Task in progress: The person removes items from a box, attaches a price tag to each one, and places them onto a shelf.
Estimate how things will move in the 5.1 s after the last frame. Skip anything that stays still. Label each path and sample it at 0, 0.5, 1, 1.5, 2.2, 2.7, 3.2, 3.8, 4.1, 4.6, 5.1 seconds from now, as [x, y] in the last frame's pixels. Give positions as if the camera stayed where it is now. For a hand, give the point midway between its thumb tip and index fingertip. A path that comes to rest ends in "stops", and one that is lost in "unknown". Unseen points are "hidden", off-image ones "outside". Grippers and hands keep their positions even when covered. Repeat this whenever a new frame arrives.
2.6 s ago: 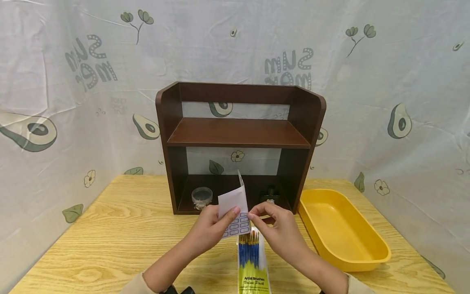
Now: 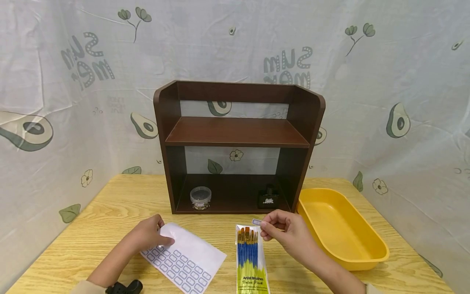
small price tag sticker: [257, 222] [257, 227] [251, 236] [250, 244] stops
left hand: [173, 235] [176, 228] [210, 231] [235, 241] [241, 248] stops
right hand: [265, 228] [265, 230] [259, 239] [256, 246] stops

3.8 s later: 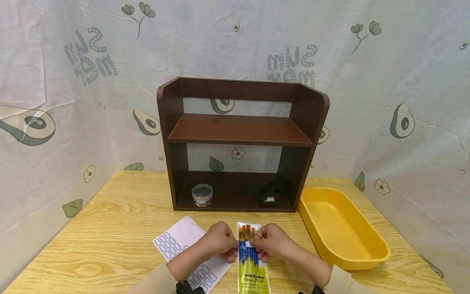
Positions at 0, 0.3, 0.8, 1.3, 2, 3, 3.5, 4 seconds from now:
small price tag sticker: [250, 243] [249, 244] [250, 245] [250, 245] hidden [249, 236] [244, 223] [239, 216]
pack of artist paintbrushes: [253, 259] [253, 259] [253, 259] [253, 259] [253, 259] [249, 253] [247, 239] [242, 231]
left hand: [242, 248] [242, 248] [242, 249] [242, 249] [242, 249] [242, 234] [238, 224] [232, 219]

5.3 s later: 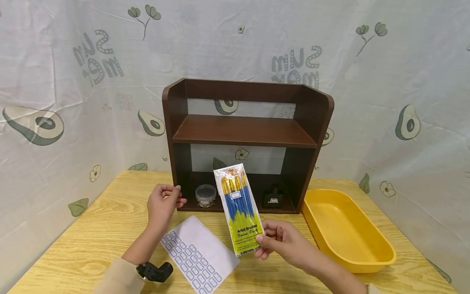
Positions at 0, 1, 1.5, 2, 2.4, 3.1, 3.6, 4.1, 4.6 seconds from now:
small price tag sticker: [235, 195] [253, 153] [252, 142] [251, 133] [249, 129] [248, 126] [246, 124] [244, 122] hidden
pack of artist paintbrushes: [239, 209] [256, 167] [255, 155] [252, 146] [251, 140] [250, 133] [248, 131] [246, 129] hidden
left hand: [183, 187] [182, 176] stops
right hand: [258, 237] [268, 193] [267, 180] [266, 169] [263, 160] [263, 150] [259, 148] [258, 146] unknown

